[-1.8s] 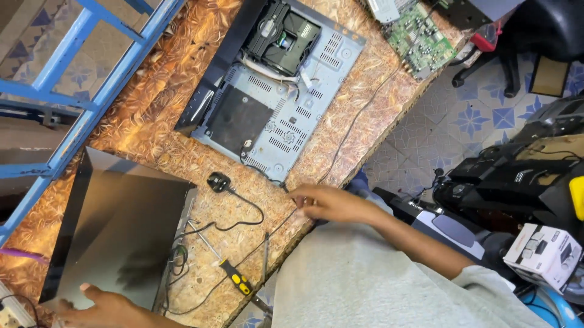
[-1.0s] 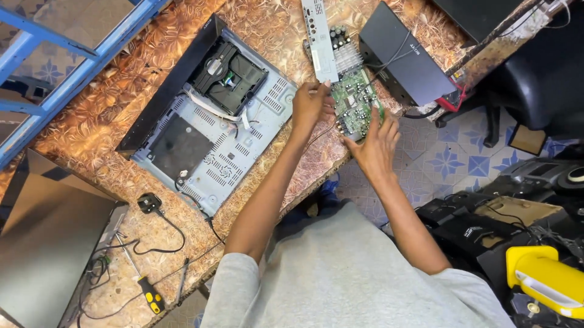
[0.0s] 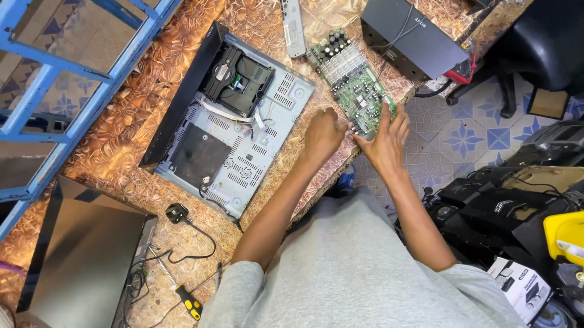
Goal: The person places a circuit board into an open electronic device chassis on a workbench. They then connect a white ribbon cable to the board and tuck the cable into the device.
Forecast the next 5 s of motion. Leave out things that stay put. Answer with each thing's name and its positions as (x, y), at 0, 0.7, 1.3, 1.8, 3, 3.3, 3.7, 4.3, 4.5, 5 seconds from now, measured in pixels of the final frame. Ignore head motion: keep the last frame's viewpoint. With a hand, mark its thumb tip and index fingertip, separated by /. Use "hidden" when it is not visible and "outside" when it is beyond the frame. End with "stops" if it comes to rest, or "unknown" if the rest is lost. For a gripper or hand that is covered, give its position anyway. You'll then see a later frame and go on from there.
green circuit board: (352, 86) (360, 122) (388, 151) (370, 143) (230, 202) (225, 192) (215, 180) (230, 171) stops
thin black wire: (297, 169) (298, 147) (284, 157) (286, 198) (292, 190) stops
left hand: (346, 124)/(336, 117) (335, 96)/(338, 97) (325, 88)/(329, 93) (352, 157)/(350, 161) (213, 232)/(216, 196) (239, 232)/(224, 197) (250, 223)/(221, 199) (266, 217)/(237, 190) (258, 215)/(233, 189) (256, 213)/(232, 189)
right hand: (351, 137)/(383, 102) (370, 166)/(400, 130) (444, 193)/(431, 176) (461, 186)/(425, 163) (342, 163)/(313, 151) (331, 153)/(303, 142) (294, 136)/(285, 128) (294, 136)/(286, 125) (290, 142)/(278, 126) (267, 129)/(257, 123)

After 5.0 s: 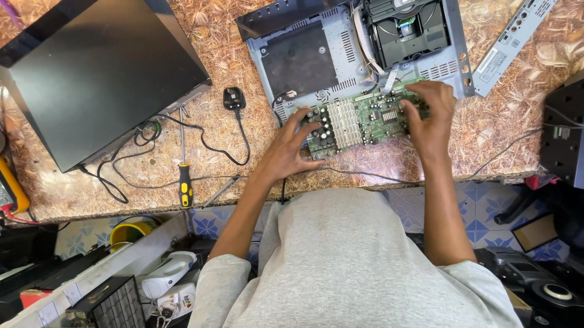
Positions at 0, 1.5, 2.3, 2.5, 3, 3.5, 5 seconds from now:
green circuit board: (369, 120) (368, 114) (370, 110) (370, 106) (371, 106) (365, 109) (362, 104)
white ribbon cable: (391, 80) (399, 68) (391, 79) (396, 75) (394, 81) stops
left hand: (321, 166)/(323, 127) (334, 154)/(322, 110) (381, 70)/(358, 45) (380, 67)/(364, 48) (377, 97)/(362, 59) (344, 145)/(341, 94) (344, 138)/(334, 85)
right hand: (403, 101)/(404, 89) (397, 76)/(398, 63) (404, 129)/(410, 120) (405, 123)/(408, 117) (401, 124)/(404, 115) (398, 126)/(401, 118) (398, 121)/(401, 104)

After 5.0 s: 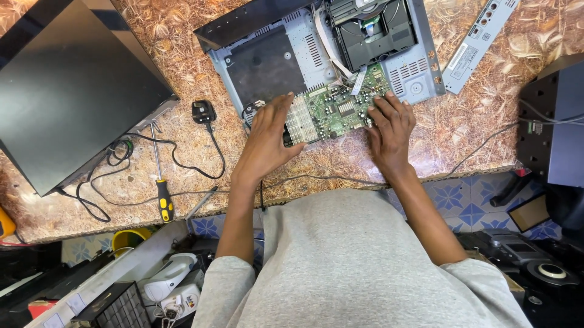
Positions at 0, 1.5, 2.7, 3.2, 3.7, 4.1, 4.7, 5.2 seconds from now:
left hand: (308, 148)/(293, 95) (373, 65)/(371, 39) (374, 66)/(371, 38) (373, 65)/(370, 38) (372, 66)/(368, 41) stops
right hand: (364, 126)/(367, 108) (370, 120)/(371, 109) (378, 108)/(375, 94) (381, 114)/(371, 102) (380, 109)/(372, 99) (380, 109)/(375, 99) (388, 112)/(376, 95) (384, 112)/(373, 97)

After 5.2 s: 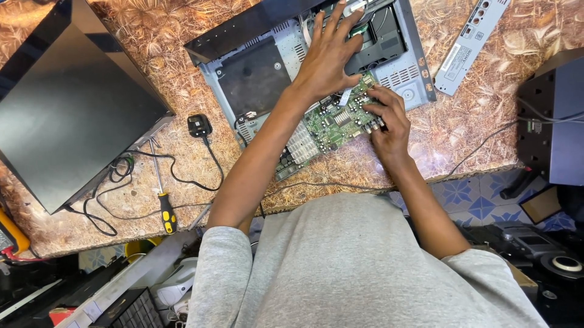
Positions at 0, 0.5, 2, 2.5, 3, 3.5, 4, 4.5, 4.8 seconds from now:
green circuit board: (323, 125) (322, 127) (315, 131) (312, 132) (308, 126) (304, 126) (308, 124) (305, 124) (299, 119)
left hand: (364, 76)/(356, 52) (361, 74)/(357, 52) (239, 142)/(221, 124) (238, 142)/(221, 126) (238, 142)/(222, 127) (238, 142)/(221, 127) (239, 141)/(223, 126) (237, 144)/(225, 127) (228, 135)/(216, 117)
right hand: (377, 121)/(364, 107) (378, 122)/(362, 106) (299, 171)/(276, 154) (295, 171)/(274, 156) (286, 161)/(269, 145) (285, 159)/(272, 142) (287, 156)/(272, 141) (343, 132)/(335, 123) (342, 111)/(343, 102)

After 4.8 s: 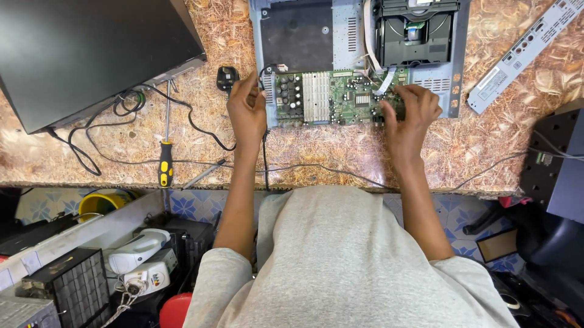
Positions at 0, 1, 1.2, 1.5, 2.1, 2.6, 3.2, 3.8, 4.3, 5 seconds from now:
white ribbon cable: (387, 81) (387, 80) (385, 81) (395, 68) (395, 80) stops
left hand: (261, 95)/(255, 72) (363, 85)/(381, 76) (368, 88)/(377, 83) (376, 91)/(378, 83) (388, 83)/(389, 84) (385, 81)/(389, 81) (386, 83)/(390, 80) stops
right hand: (386, 98)/(392, 89) (386, 104)/(378, 97) (383, 103)/(378, 95) (399, 89)/(399, 67) (405, 95)/(402, 89) (397, 94)/(396, 92) stops

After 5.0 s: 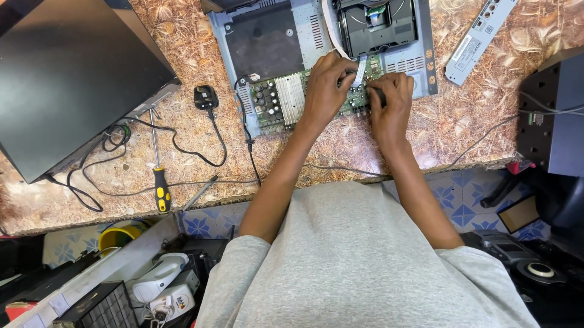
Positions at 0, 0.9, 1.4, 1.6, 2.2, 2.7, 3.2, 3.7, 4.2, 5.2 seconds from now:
right hand: (371, 85)/(369, 84) (383, 104)/(362, 88) (361, 84)/(363, 83) (374, 71)/(365, 68) (364, 64)/(365, 65) (364, 63)/(371, 69) (368, 63)/(369, 65) (382, 69)/(373, 66) (384, 71)/(373, 64) (385, 75)/(373, 66)

